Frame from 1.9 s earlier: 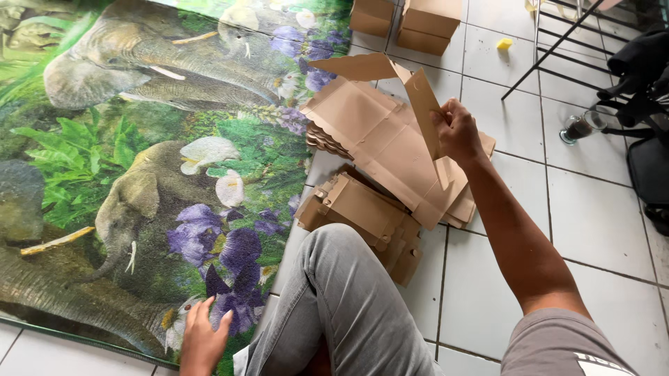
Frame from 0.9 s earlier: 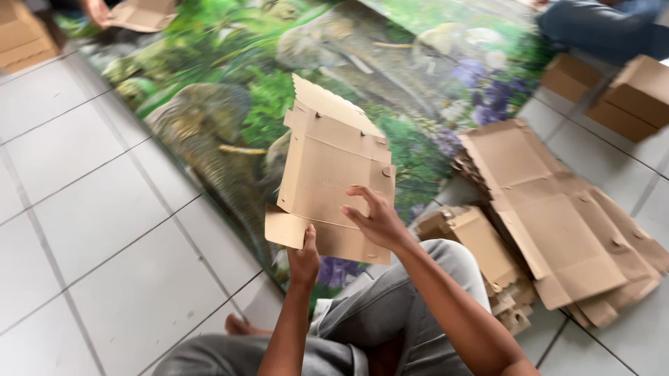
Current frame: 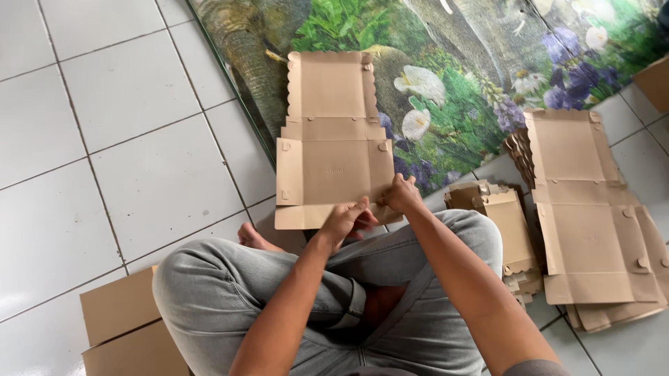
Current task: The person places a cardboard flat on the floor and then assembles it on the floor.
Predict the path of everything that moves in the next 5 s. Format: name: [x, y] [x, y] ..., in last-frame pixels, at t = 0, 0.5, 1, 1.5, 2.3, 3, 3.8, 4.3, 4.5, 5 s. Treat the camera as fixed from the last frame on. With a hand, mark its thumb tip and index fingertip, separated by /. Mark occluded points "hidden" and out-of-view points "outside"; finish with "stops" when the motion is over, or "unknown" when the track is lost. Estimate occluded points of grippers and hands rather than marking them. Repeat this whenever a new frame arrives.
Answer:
left hand: [369, 195]/[373, 216] [332, 234]/[339, 208] [341, 232]/[350, 209] [366, 234]/[358, 199] [365, 237]/[364, 213] [364, 238]/[363, 212] [363, 233]/[364, 213] [360, 231]/[365, 215] [367, 239]/[365, 217] [362, 230]/[366, 207]
right hand: [377, 203]/[396, 186] [361, 236]/[358, 204] [375, 220]/[395, 194] [364, 193]/[368, 201] [377, 232]/[372, 222] [372, 228]/[373, 211] [382, 223]/[373, 204] [377, 231]/[377, 236] [381, 198]/[380, 197] [387, 181]/[384, 175]

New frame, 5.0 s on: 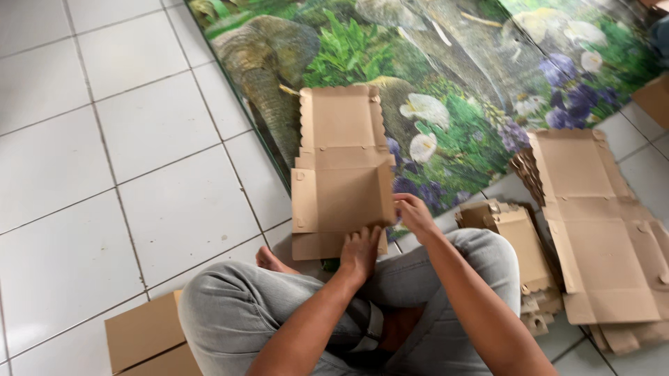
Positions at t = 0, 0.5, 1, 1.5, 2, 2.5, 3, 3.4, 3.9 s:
left hand: [373, 251]/[377, 228] [374, 260]/[365, 232] [375, 264]/[368, 233] [375, 263]/[367, 231] [375, 264]/[367, 232] [378, 263]/[371, 238] stops
right hand: [396, 202]/[393, 196] [379, 243]/[369, 226] [374, 239]/[378, 217] [374, 209]/[377, 185] [376, 189]/[374, 170] [391, 182]/[403, 160] [368, 195]/[371, 172] [369, 183]/[372, 166] [370, 168]/[373, 154]

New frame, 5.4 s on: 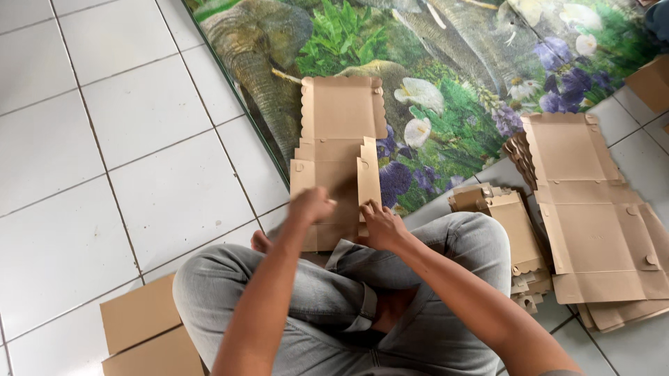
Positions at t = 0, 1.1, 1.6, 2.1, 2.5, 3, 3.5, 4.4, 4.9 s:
left hand: [334, 205]/[329, 202] [330, 199]/[316, 199] [319, 226]/[308, 219] [313, 219]/[305, 216] [317, 225]/[307, 224] [317, 227]/[318, 202] [308, 238]/[321, 211] [324, 193]/[320, 170] [320, 188]/[315, 162]
right hand: [355, 240]/[360, 208] [314, 235]/[325, 223] [335, 233]/[345, 218] [332, 241]/[325, 221] [335, 244]/[331, 221] [336, 242]/[331, 227] [332, 240]/[328, 213] [329, 246]/[327, 215] [331, 250]/[326, 217]

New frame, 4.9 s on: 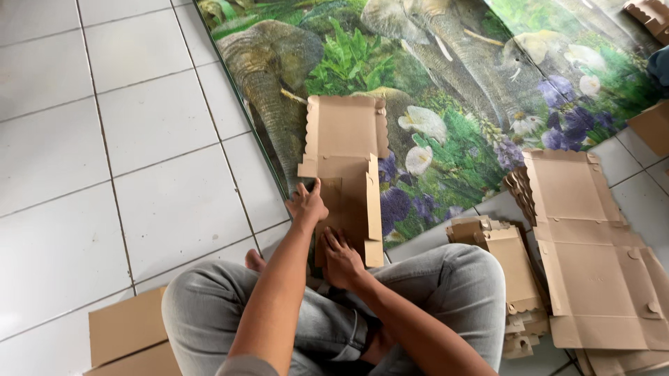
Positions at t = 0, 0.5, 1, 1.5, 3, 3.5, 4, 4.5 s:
brown die-cut cardboard box blank: [344, 178] [342, 179] [341, 180] [344, 181] [345, 177] [357, 170] [350, 178] [341, 165]
left hand: [318, 207]/[316, 181] [324, 207]/[320, 183] [333, 202]/[319, 173] [337, 186]/[314, 160] [351, 213]/[328, 205] [387, 228]/[382, 244] [316, 208]/[310, 211] [309, 185]/[307, 189]
right hand: [325, 270]/[323, 236] [325, 273]/[320, 242] [324, 274]/[320, 243] [322, 271]/[319, 240] [368, 201]/[376, 202] [367, 196]/[370, 189] [382, 187]/[365, 205] [396, 198]/[395, 202]

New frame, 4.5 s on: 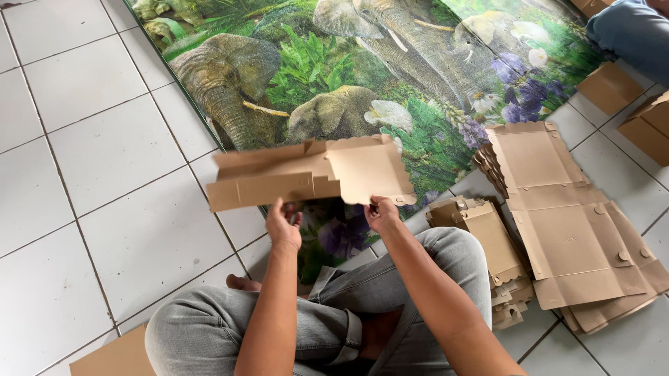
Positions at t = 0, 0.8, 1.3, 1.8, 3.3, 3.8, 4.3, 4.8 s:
brown die-cut cardboard box blank: [311, 172] [294, 170] [316, 169] [317, 180] stops
left hand: [281, 198]/[280, 202] [324, 212]/[324, 217] [312, 211]/[310, 215] [297, 216]/[290, 215] [301, 232]/[289, 228] [300, 248]/[295, 229] [292, 227]/[291, 210] [303, 237]/[289, 200]
right hand: [372, 196]/[372, 200] [340, 201]/[339, 210] [331, 240]/[337, 232] [301, 237]/[302, 233] [309, 254]/[307, 244] [303, 245]/[308, 252] [306, 255]/[312, 258] [302, 248]/[304, 251]

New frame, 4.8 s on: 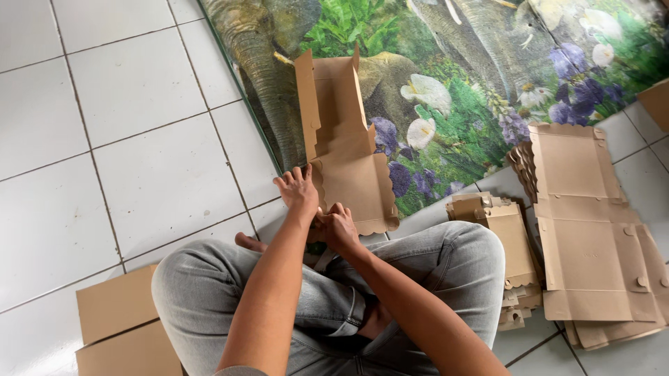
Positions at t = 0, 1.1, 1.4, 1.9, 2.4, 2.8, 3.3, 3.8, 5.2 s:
left hand: [317, 207]/[308, 166] [336, 222]/[311, 204] [335, 219]/[315, 197] [348, 223]/[363, 209] [346, 220]/[366, 208] [346, 221]/[366, 210] [346, 223]/[366, 210] [347, 224]/[366, 209] [313, 217]/[315, 212]
right hand: [315, 218]/[315, 221] [385, 196]/[388, 184] [376, 203]/[389, 190] [368, 215]/[367, 198] [381, 229]/[376, 213] [379, 230]/[378, 209] [376, 218]/[377, 193] [372, 196]/[373, 167] [379, 237]/[370, 210]

